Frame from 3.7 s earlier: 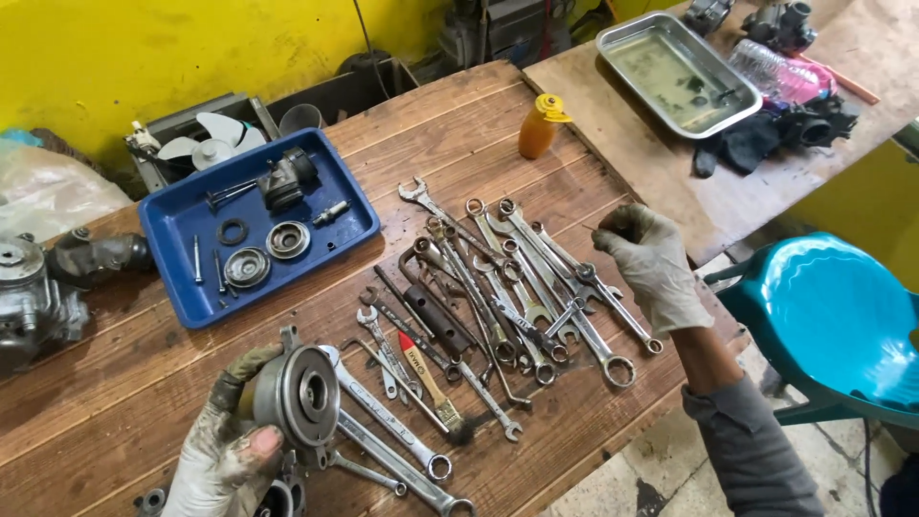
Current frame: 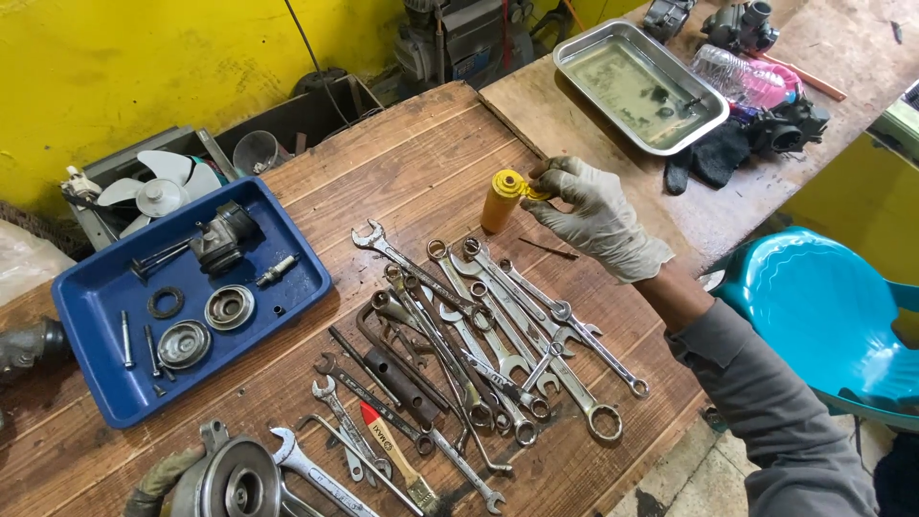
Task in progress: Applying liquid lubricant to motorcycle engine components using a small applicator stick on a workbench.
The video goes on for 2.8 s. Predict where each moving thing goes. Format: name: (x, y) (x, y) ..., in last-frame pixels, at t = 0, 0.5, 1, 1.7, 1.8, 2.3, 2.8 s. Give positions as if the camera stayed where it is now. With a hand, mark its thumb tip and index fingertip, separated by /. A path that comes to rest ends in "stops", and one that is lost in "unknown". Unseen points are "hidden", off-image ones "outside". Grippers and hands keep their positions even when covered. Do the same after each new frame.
right hand: (519, 196)/(530, 190) (519, 195)/(529, 181) (526, 203)/(543, 144) outside outside outside (340, 500)/outside

